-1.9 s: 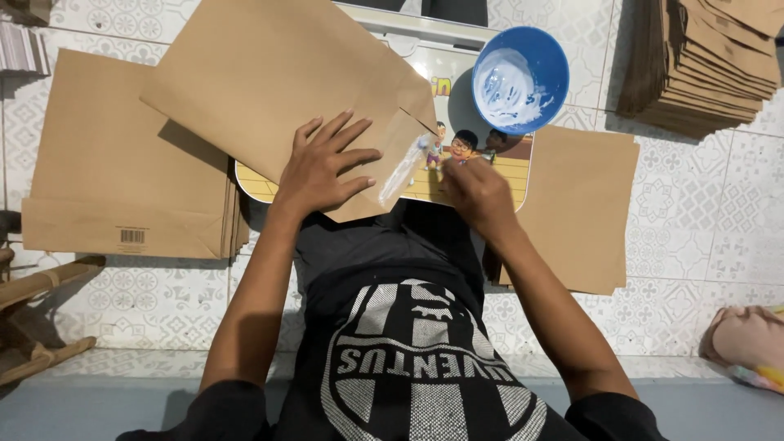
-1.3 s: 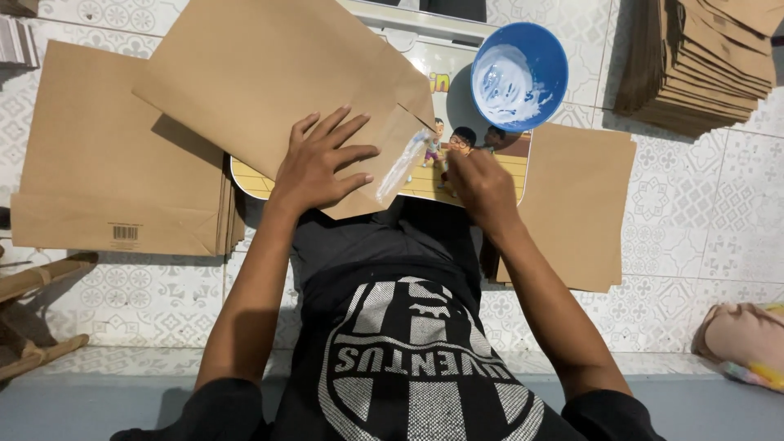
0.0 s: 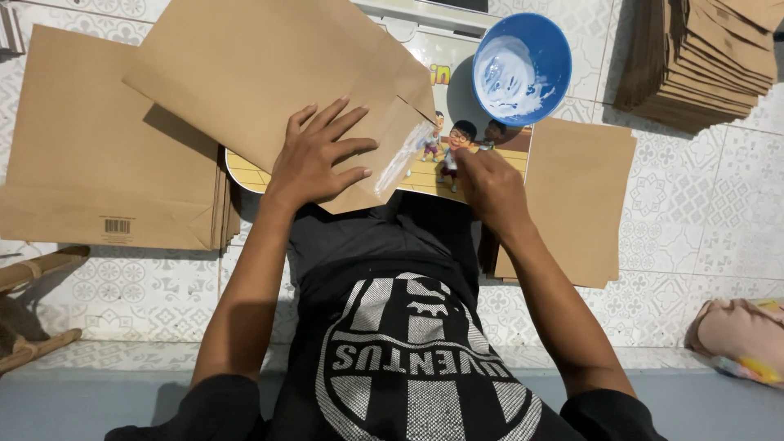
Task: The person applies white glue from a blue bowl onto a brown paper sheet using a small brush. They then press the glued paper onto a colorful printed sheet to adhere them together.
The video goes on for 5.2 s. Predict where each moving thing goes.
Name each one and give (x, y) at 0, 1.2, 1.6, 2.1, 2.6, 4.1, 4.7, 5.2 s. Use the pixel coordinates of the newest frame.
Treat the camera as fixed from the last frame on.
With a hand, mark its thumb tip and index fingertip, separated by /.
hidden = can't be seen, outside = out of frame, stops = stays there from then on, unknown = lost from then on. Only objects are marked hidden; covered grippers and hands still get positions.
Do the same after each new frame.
small glue brush: (446, 141) (426, 169) (421, 171) (404, 198) (405, 193) (445, 139) (434, 159) (430, 162)
right hand: (460, 161)/(458, 157) (447, 175)/(445, 176) (443, 176)/(438, 180) (418, 208)/(420, 203) (418, 201)/(421, 197) (457, 158)/(454, 153) (451, 170)/(446, 169) (448, 171)/(447, 170)

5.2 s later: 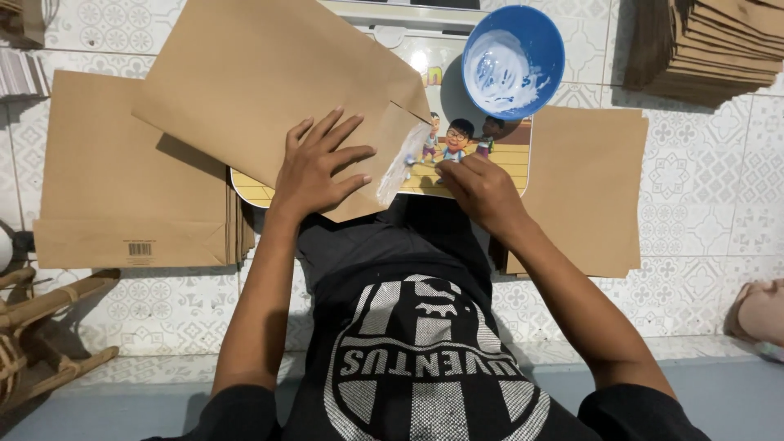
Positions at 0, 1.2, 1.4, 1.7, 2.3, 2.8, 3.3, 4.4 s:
brown paper bag: (285, 94) (258, 98) (255, 99) (254, 99) (245, 113) (247, 124) stops
small glue brush: (425, 164) (496, 92) (500, 91) (513, 83) (410, 180) (393, 172) (382, 184) (377, 182)
left hand: (371, 181)/(370, 154) (352, 127)/(346, 127) (337, 136)/(337, 130) (356, 172)/(345, 149) (333, 157)/(333, 128) stops
right hand: (444, 172)/(443, 171) (509, 88)/(507, 86) (511, 91)/(509, 86) (527, 84)/(528, 83) (423, 182)/(419, 180) (408, 180)/(409, 177) (394, 198)/(393, 192) (396, 194)/(396, 187)

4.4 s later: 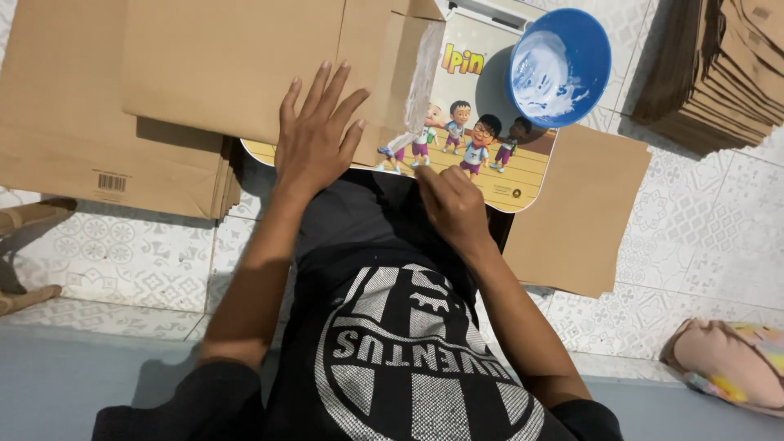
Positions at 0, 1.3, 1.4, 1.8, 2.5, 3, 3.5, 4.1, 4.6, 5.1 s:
brown paper bag: (277, 65) (275, 59) (274, 57) (275, 55) (278, 54) (279, 49) (281, 47) (285, 38) (295, 38) (293, 35)
small glue brush: (402, 162) (406, 143) (403, 137) (402, 153) (407, 166) (416, 140) (407, 132) (432, 150) (576, 61) (554, 66)
left hand: (361, 121)/(367, 91) (360, 123)/(367, 89) (360, 122)/(367, 90) (360, 122)/(367, 91) (360, 121)/(368, 91) (363, 120)/(368, 93) (363, 120)/(368, 92) (367, 120)/(371, 92) (359, 128)/(368, 105) (370, 97)/(365, 42)
right hand: (419, 178)/(421, 171) (424, 149)/(424, 152) (422, 145)/(423, 147) (415, 164)/(423, 170) (418, 182)/(419, 176) (432, 155)/(429, 150) (423, 143)/(420, 139) (452, 164)/(449, 161) (594, 65)/(595, 77) (565, 68)/(567, 80)

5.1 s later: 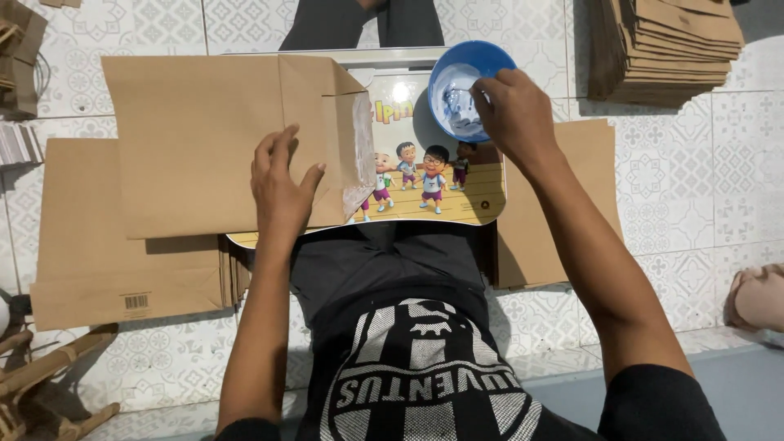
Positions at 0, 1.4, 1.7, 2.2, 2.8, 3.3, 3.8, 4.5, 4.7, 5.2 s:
brown paper bag: (239, 143) (212, 156) (208, 165) (205, 183) (207, 173) stops
small glue brush: (469, 91) (470, 113) (445, 97) (358, 146) (354, 153) (353, 162) (351, 157) (349, 158) (351, 152) (355, 153)
left hand: (318, 168)/(298, 128) (301, 160)/(288, 155) (309, 155)/(311, 130) stops
right hand: (478, 89)/(485, 98) (481, 110)/(483, 112) (461, 98)/(463, 101) (375, 148)/(376, 144) (374, 151)/(375, 158) (370, 172)/(368, 164) (373, 162)/(373, 162) (367, 164)/(368, 165) (370, 157)/(371, 158) (372, 160)/(376, 162)

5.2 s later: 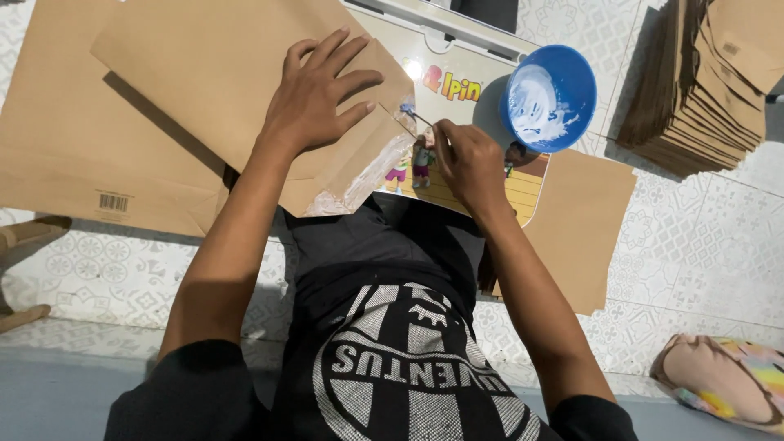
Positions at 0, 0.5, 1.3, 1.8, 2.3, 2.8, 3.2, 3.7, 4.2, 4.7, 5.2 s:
brown paper bag: (255, 81) (259, 76) (264, 70) (271, 69) (273, 69) (274, 68) (273, 68) (277, 68) (283, 68) (374, 42) (365, 57)
small glue brush: (421, 119) (421, 116) (419, 119) (410, 124) (413, 120) (425, 114) (422, 144) (415, 122) (418, 118) (542, 125) (542, 132)
left hand: (371, 103)/(380, 80) (372, 102)/(381, 81) (373, 102)/(383, 81) (377, 104)/(384, 83) (377, 105)/(385, 84) (376, 104)/(384, 85) (376, 103)/(384, 84) (377, 104)/(385, 83) (379, 112)/(385, 86) (419, 120)/(449, 110) (339, 70)/(347, 63)
right hand: (436, 132)/(439, 136) (440, 129)/(441, 127) (436, 134)/(439, 130) (425, 137)/(431, 140) (433, 131)/(435, 134) (439, 130)/(444, 126) (443, 158)/(444, 160) (432, 138)/(438, 144) (437, 138)/(437, 132) (555, 130)/(571, 121) (373, 238)/(377, 218)

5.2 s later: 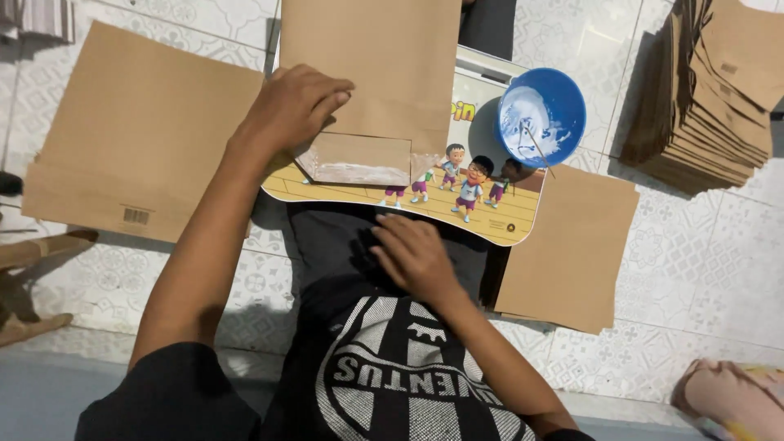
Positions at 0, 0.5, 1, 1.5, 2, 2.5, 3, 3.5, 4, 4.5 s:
brown paper bag: (365, 83) (357, 76) (361, 60) (365, 68) (369, 76) (362, 79) (360, 88) (364, 77) (363, 65) (367, 70)
left hand: (341, 95)/(350, 89) (325, 79)/(337, 66) (322, 102)/(339, 77) (320, 105)/(334, 84) (313, 103)/(338, 85) (457, 135)/(452, 83) (395, 150)/(387, 83) (293, 109)/(280, 64) (340, 164)/(332, 132) (335, 160)/(337, 132)
right hand: (372, 249)/(375, 230) (331, 200)/(342, 147) (336, 87)/(345, 37) (338, 102)/(349, 48) (403, 103)/(422, 60) (403, 100)/(419, 66) (398, 99)/(417, 59) (399, 99)/(415, 60) (344, 90)/(347, 48) (398, 76)/(425, 35)

